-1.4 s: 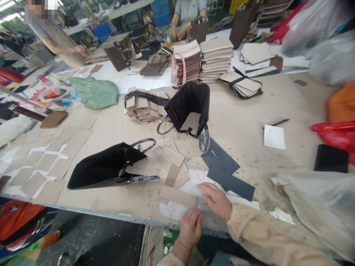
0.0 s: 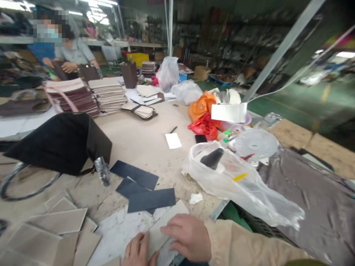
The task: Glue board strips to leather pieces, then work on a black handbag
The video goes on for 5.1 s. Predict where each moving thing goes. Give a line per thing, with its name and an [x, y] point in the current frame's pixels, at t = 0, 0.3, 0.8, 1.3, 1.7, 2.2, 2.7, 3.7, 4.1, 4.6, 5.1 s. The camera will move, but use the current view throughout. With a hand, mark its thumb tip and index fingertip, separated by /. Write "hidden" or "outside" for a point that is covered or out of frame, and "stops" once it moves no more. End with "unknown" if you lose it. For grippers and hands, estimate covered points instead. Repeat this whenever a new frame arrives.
yellow-handled glue brush: [240, 177] [240, 177] [240, 177] [237, 178] [244, 179] [254, 183] [244, 189] [245, 192] [253, 193] [272, 169] [242, 205]
navy leather strip with beige back: [165, 228] [170, 229] [175, 231] [174, 228] [177, 233] [171, 232] stops
translucent white plastic bag: [236, 181] [236, 181] [236, 181] [236, 181] [236, 181] [230, 183] [228, 187] [227, 185] [226, 182] [227, 171] [227, 171]
right hand: [169, 252]/[161, 235] [314, 233]/[292, 211] [244, 182]/[241, 177] [235, 182]/[235, 182] [246, 176]/[245, 177] [261, 180]/[251, 178] [248, 191]/[241, 187] [256, 198]/[246, 194] [267, 198]/[255, 192] [292, 170]/[294, 175] unknown

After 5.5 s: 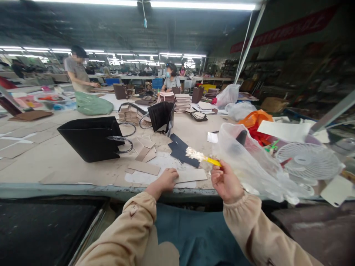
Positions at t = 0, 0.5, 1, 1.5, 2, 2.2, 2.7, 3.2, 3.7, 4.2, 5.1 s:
yellow-handled glue brush: [205, 159] [198, 166] [190, 171] [189, 172] [197, 171] [202, 171] [217, 170] [218, 170] [192, 171] [208, 171] [210, 158]
left hand: [174, 182]/[179, 179] [172, 185]/[175, 185] [170, 184]/[174, 184] [171, 184]/[174, 184] [171, 184]/[174, 184] [171, 183]/[174, 184] [170, 184]/[173, 184] [171, 184]/[173, 185] [171, 183]/[174, 185] [171, 183]/[173, 185] [172, 176]/[173, 177]
right hand: [220, 158]/[218, 160] [206, 161]/[204, 164] [196, 166]/[195, 169] [194, 167]/[192, 171] [202, 167]/[201, 170] [207, 166]/[207, 169] [221, 165]/[220, 169] [223, 165]/[222, 168] [196, 167]/[195, 171] [212, 167]/[211, 170] unknown

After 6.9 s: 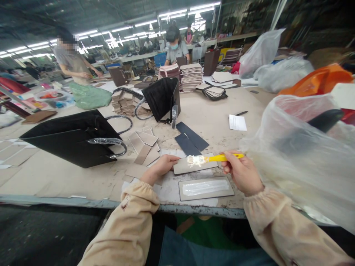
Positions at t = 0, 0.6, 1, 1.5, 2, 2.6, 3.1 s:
yellow-handled glue brush: [215, 158] [208, 161] [196, 163] [201, 162] [221, 159] [236, 157] [205, 162]
left hand: [179, 163]/[183, 162] [175, 167]/[177, 167] [174, 173]/[177, 174] [174, 173]/[176, 176] stops
right hand: [226, 153]/[222, 155] [216, 155]/[214, 158] [202, 158]/[200, 161] [207, 156]/[206, 160] [228, 153]/[227, 155] [243, 151]/[242, 154] [213, 156]/[211, 159]

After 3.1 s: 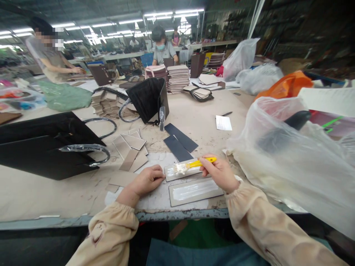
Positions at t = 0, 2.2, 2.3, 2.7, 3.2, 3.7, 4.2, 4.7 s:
yellow-handled glue brush: [195, 164] hidden hidden [176, 142] [172, 147] [185, 145] [204, 142] [169, 145]
navy leather strip with beige back: hidden [175, 148] [172, 148] [165, 150] [162, 152] [167, 150] [167, 150] [162, 151]
left hand: [164, 178]/[165, 181] [151, 154]/[156, 153] [152, 156]/[157, 154] [158, 161]/[160, 161] [159, 161]/[160, 162] stops

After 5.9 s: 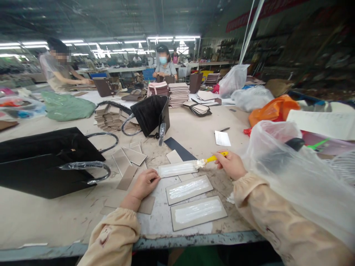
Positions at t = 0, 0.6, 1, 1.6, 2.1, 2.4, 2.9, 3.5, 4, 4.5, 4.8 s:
yellow-handled glue brush: [211, 159] [222, 153] [224, 154] [221, 154] [221, 155] [211, 156] [183, 152] [185, 151] [176, 152] [179, 152] [187, 150]
navy leather strip with beige back: [178, 169] [184, 174] stops
navy leather strip with beige back: [175, 157] [175, 157] [173, 152] [178, 153] [173, 143] [168, 158] [176, 159] stops
left hand: [159, 178]/[159, 181] [172, 156]/[172, 150] [171, 149]/[171, 149] [169, 146]/[169, 144] [163, 145]/[163, 143] [156, 160]/[155, 159] [162, 159]/[160, 159] [162, 167]/[165, 166] [162, 169]/[166, 169] stops
right hand: [215, 153]/[215, 155] [234, 150]/[230, 152] [235, 150]/[230, 151] [233, 150]/[229, 152] [233, 150]/[228, 151] [220, 151]/[217, 152] [189, 147]/[188, 148] [188, 147]/[190, 147] [177, 150]/[177, 149] [181, 150]/[181, 148] [190, 148]/[189, 147]

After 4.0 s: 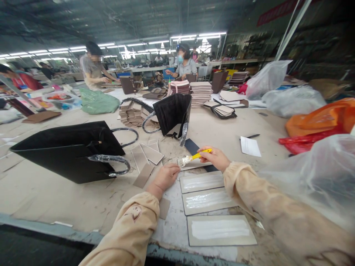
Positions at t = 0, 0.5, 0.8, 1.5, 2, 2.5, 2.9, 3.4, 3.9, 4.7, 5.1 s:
yellow-handled glue brush: [196, 156] [200, 156] [209, 155] [225, 153] [205, 153] [211, 156] [225, 154] [224, 153] [222, 155] [213, 155] [231, 155]
right hand: [198, 154]/[198, 152] [202, 154]/[201, 152] [212, 153]/[211, 152] [229, 151]/[227, 150] [210, 151]/[209, 149] [214, 153]/[212, 152] [229, 152]/[228, 151] [229, 150]/[229, 149] [228, 152]/[227, 151] [216, 153]/[215, 151] [234, 153]/[233, 151]

